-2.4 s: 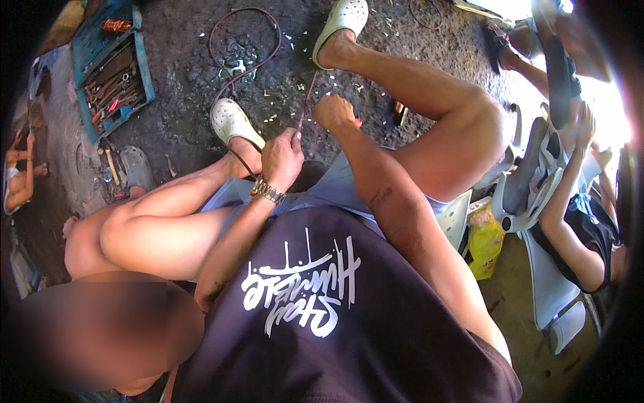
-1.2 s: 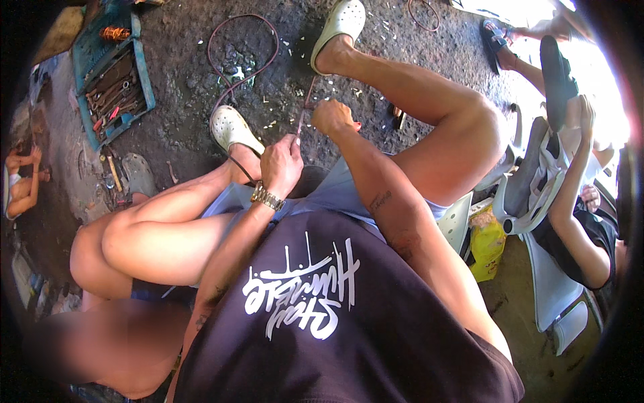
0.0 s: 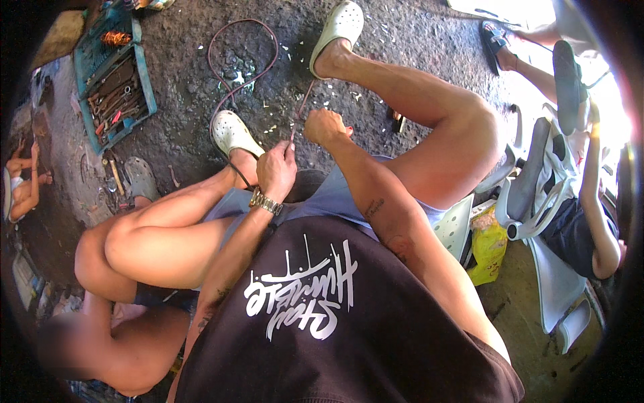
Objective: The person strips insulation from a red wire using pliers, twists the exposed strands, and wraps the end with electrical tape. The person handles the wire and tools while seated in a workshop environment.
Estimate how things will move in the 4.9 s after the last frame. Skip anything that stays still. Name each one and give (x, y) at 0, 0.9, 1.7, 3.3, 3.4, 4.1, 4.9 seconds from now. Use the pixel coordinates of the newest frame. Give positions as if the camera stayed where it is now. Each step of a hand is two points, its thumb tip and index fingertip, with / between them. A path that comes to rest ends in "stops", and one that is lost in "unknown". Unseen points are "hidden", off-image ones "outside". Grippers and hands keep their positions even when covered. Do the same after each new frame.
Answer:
red insulated wire: (296, 123) (315, 145) (261, 197) (346, 166) (341, 163) (288, 89) (275, 115)
red-handled utility knife: (337, 128) (363, 111) (352, 147) (428, 105) (426, 105) (301, 104) (307, 128)
left hand: (292, 144)/(289, 150) (305, 160)/(302, 163) (225, 264)/(219, 246) (324, 237)/(334, 219) (319, 220)/(329, 202) (273, 126)/(283, 122) (265, 153)/(279, 154)
right hand: (311, 126)/(314, 125) (336, 102)/(341, 101) (325, 127)/(294, 129) (432, 61)/(396, 76) (429, 58)/(396, 73) (306, 113)/(314, 102) (303, 136)/(316, 125)

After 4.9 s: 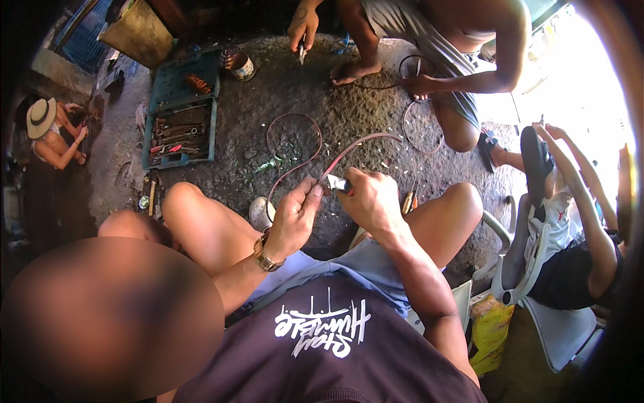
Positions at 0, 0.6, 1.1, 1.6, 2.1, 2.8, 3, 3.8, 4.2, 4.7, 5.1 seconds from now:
red insulated wire: (330, 167) (340, 171) (348, 191) (290, 157) (282, 161) (313, 167) (318, 169) (325, 186) (331, 187) (334, 197) (334, 199)
red-handled utility knife: (344, 184) (338, 190) (380, 157) (351, 210) (330, 200) (317, 189) (320, 189) (413, 190) (425, 241) (348, 195) (340, 212)
left hand: (320, 188)/(326, 195) (327, 194)/(331, 197) (340, 212)/(346, 221) (287, 177)/(297, 181) (281, 179)/(293, 183) (304, 189)/(312, 190) (310, 190)/(316, 187) (324, 190)/(328, 193) (330, 195)/(333, 197) (330, 205)/(333, 210) (326, 208)/(329, 215)
right hand: (341, 189)/(350, 184) (344, 193)/(346, 187) (371, 159)/(375, 154) (345, 226)/(343, 204) (330, 226)/(323, 210) (325, 193)/(332, 184) (330, 194)/(337, 186) (400, 183)/(408, 193) (409, 229)/(419, 242) (343, 195)/(351, 198) (336, 212)/(342, 212)

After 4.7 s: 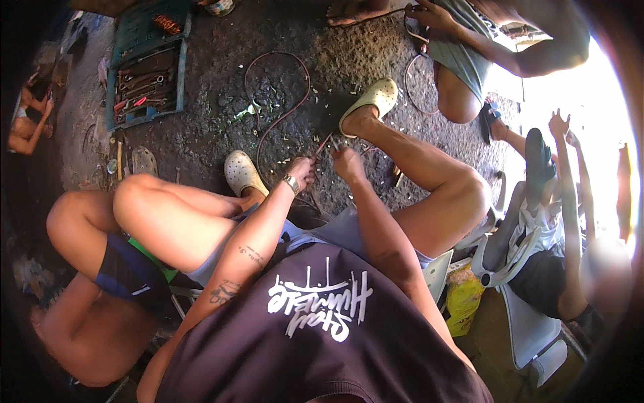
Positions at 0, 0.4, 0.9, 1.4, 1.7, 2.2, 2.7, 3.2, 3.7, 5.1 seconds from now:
red insulated wire: (320, 148) (320, 151) (320, 152) (320, 155) (318, 157) (320, 156) (321, 154) (311, 141) (287, 108) (271, 152)
red-handled utility knife: (337, 150) (326, 167) (330, 168) (348, 167) (349, 163) (350, 163) (351, 160) (340, 156) hidden (326, 139)
left hand: (315, 157)/(318, 163) (311, 161)/(314, 169) (314, 163)/(312, 170) (316, 165)/(315, 172) (314, 164)/(315, 171) (317, 165)/(316, 172) (315, 165)/(313, 172) (311, 145)/(312, 146) (319, 149)/(317, 153) (267, 165)/(274, 175)
right hand: (332, 150)/(339, 154) (321, 166)/(328, 166) (327, 163)/(331, 165) (332, 158)/(334, 159) (332, 155)/(334, 157) (334, 157)/(336, 158) (333, 157)/(338, 160) (315, 146)/(320, 148) (326, 161)/(332, 160) (316, 140)/(320, 144)

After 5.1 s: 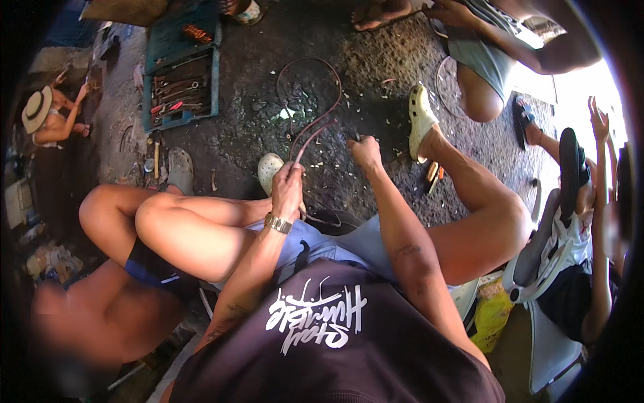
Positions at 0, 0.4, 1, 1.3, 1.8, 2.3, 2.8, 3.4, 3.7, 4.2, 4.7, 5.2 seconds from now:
red insulated wire: (301, 151) (321, 146) (358, 141) (346, 163) (346, 151) (349, 131) (339, 134) (309, 156) (326, 159) (328, 149) (314, 160) (329, 144)
red-handled utility knife: (358, 140) (363, 142) (411, 126) (421, 158) (391, 139) (344, 150) (341, 153) (359, 147) (333, 173) (335, 165) (366, 127) (334, 163)
left hand: (297, 164)/(304, 173) (310, 166)/(317, 175) (343, 170)/(346, 169) (325, 169)/(326, 162) (333, 179)/(336, 188) (328, 161)/(334, 166) (325, 165)/(330, 168) (300, 181)/(312, 193) (315, 182)/(324, 196) (321, 184)/(328, 196) (305, 185)/(313, 197) (317, 176)/(325, 186)
right hand: (348, 140)/(352, 145) (356, 105)/(347, 122) (382, 99)/(383, 107) (388, 151)/(375, 150) (374, 100)/(363, 121) (349, 162)/(358, 153) (347, 165)/(352, 152) (350, 156)/(359, 153) (338, 179)/(338, 168) (332, 170)/(342, 160) (362, 135)/(371, 137) (331, 174)/(340, 163)

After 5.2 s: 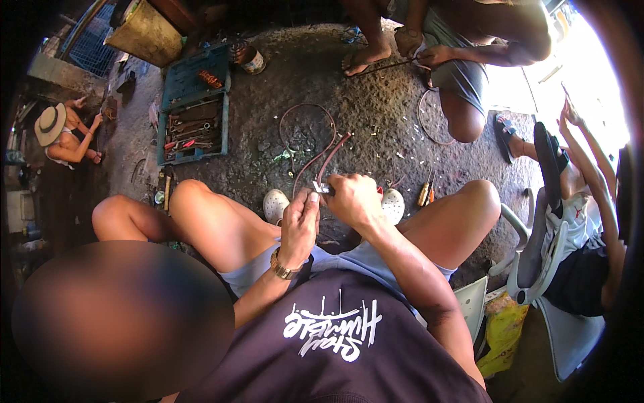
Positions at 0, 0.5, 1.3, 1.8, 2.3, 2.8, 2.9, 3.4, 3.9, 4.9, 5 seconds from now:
red insulated wire: (323, 168) (330, 178) (336, 162) (336, 162) (339, 161) (321, 171) (321, 165) (359, 134) (362, 132) (359, 135) (354, 140)
red-handled utility knife: (329, 188) (371, 163) (335, 183) (336, 184) (337, 180) (363, 174) (358, 186) (389, 118) (376, 156) (365, 154) (360, 156)
left hand: (314, 195)/(321, 204) (322, 201)/(332, 212) (325, 185)/(324, 188) (325, 187)/(326, 187) (327, 184)/(329, 183) (313, 191)/(323, 193) (312, 190)/(322, 193) (344, 152)/(344, 162) (353, 148)/(358, 159) (344, 156)/(343, 165) (341, 158)/(341, 167)
right hand: (327, 197)/(334, 188) (357, 170)/(364, 173) (336, 191)/(343, 184) (335, 188)/(342, 182) (339, 186)/(343, 179) (345, 170)/(345, 174) (344, 168)/(339, 171) (369, 116)/(369, 130) (363, 161)/(375, 164) (363, 159)/(364, 151) (358, 162)/(360, 155)

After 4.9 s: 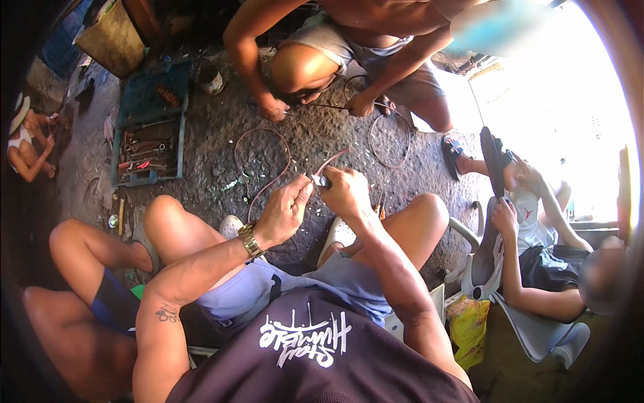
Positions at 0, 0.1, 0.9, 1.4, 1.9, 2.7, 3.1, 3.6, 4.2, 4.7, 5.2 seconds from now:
red insulated wire: (323, 165) (318, 169) (296, 179) (302, 175) (305, 191) (304, 195) (297, 193) (293, 179) (286, 172) (287, 166) (298, 168)
red-handled utility knife: (325, 181) (319, 183) (295, 197) (299, 189) (342, 204) (318, 210) (322, 192) (366, 91) (335, 70) (304, 179) (298, 183)
left hand: (310, 186)/(308, 194) (306, 187)/(304, 196) (284, 196)/(285, 202) (293, 197)/(292, 202) (292, 210)/(295, 222) (299, 203)/(310, 211) (293, 204)/(299, 214) (288, 194)/(296, 205) (279, 189)/(289, 198) (281, 184)/(292, 180) (284, 184)/(286, 191)
right hand: (323, 187)/(324, 179) (317, 189)/(319, 183) (297, 204)/(300, 198) (296, 195)/(300, 189) (349, 167)/(330, 173) (308, 160)/(301, 179) (302, 170)/(304, 185) (368, 98)/(363, 83) (314, 75)/(326, 67) (303, 191)/(311, 179) (302, 193)/(307, 184)

